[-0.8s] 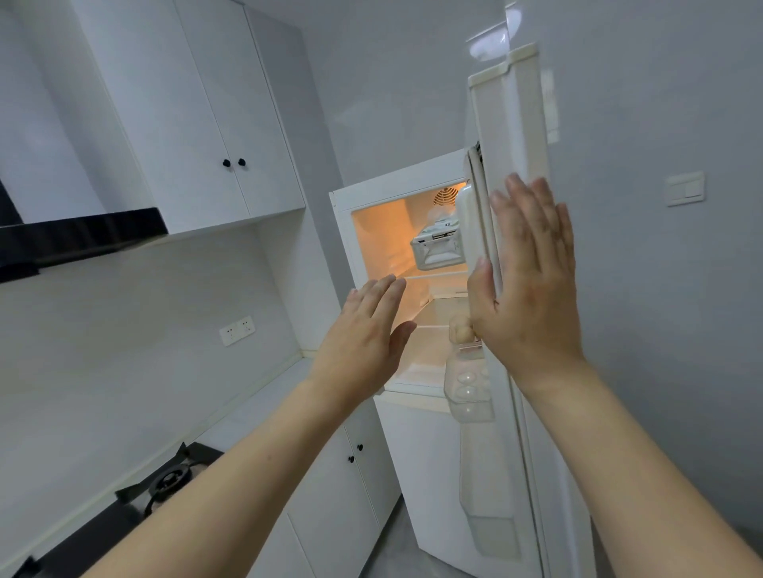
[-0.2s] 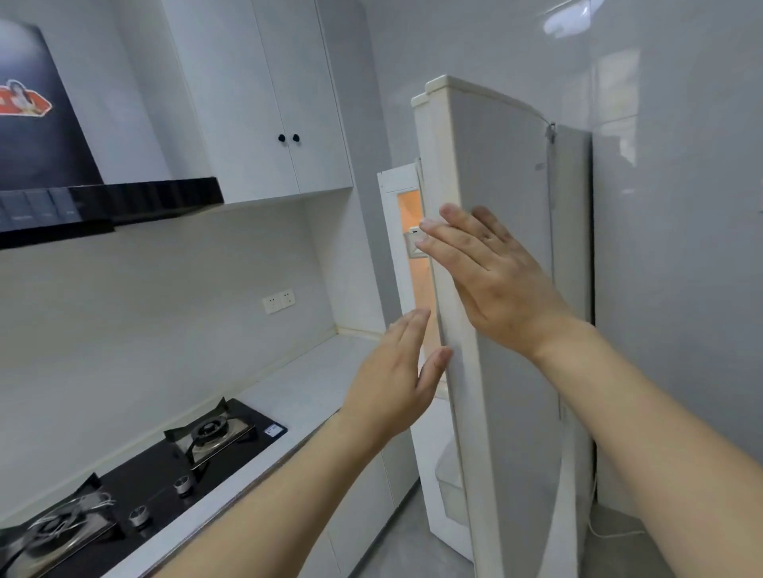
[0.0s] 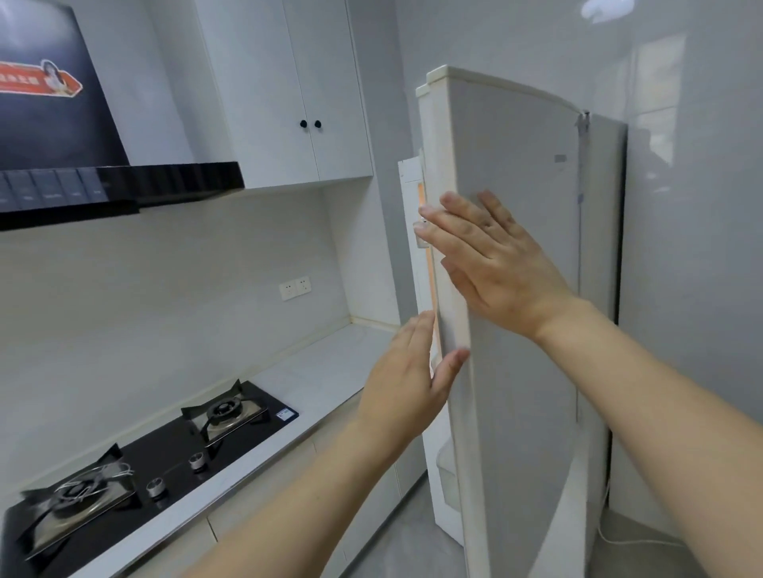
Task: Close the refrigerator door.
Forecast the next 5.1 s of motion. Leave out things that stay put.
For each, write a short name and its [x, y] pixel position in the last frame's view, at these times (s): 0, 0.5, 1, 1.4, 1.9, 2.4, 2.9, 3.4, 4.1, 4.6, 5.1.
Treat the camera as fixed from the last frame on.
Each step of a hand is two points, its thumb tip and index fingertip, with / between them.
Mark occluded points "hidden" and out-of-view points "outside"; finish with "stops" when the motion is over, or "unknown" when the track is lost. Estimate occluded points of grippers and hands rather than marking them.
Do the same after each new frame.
white refrigerator door: [513, 346] [494, 322] [470, 297] [447, 282] [430, 274] [430, 267] [441, 258] [449, 252] [462, 246] stops
left hand: [465, 348]/[434, 304] [416, 338]/[411, 324] [371, 326]/[357, 296] [369, 324]/[344, 291] [361, 303]/[338, 278] [376, 281]/[341, 266] [390, 271]/[350, 257] [402, 257]/[370, 247] [414, 247]/[396, 241] stops
right hand: [452, 246]/[425, 216] [398, 251]/[391, 238] [358, 249]/[351, 240] [344, 247]/[336, 238] [339, 241]/[326, 231] [357, 239]/[340, 223] [383, 231]/[370, 216] [406, 230]/[397, 216] [423, 230]/[415, 213] stops

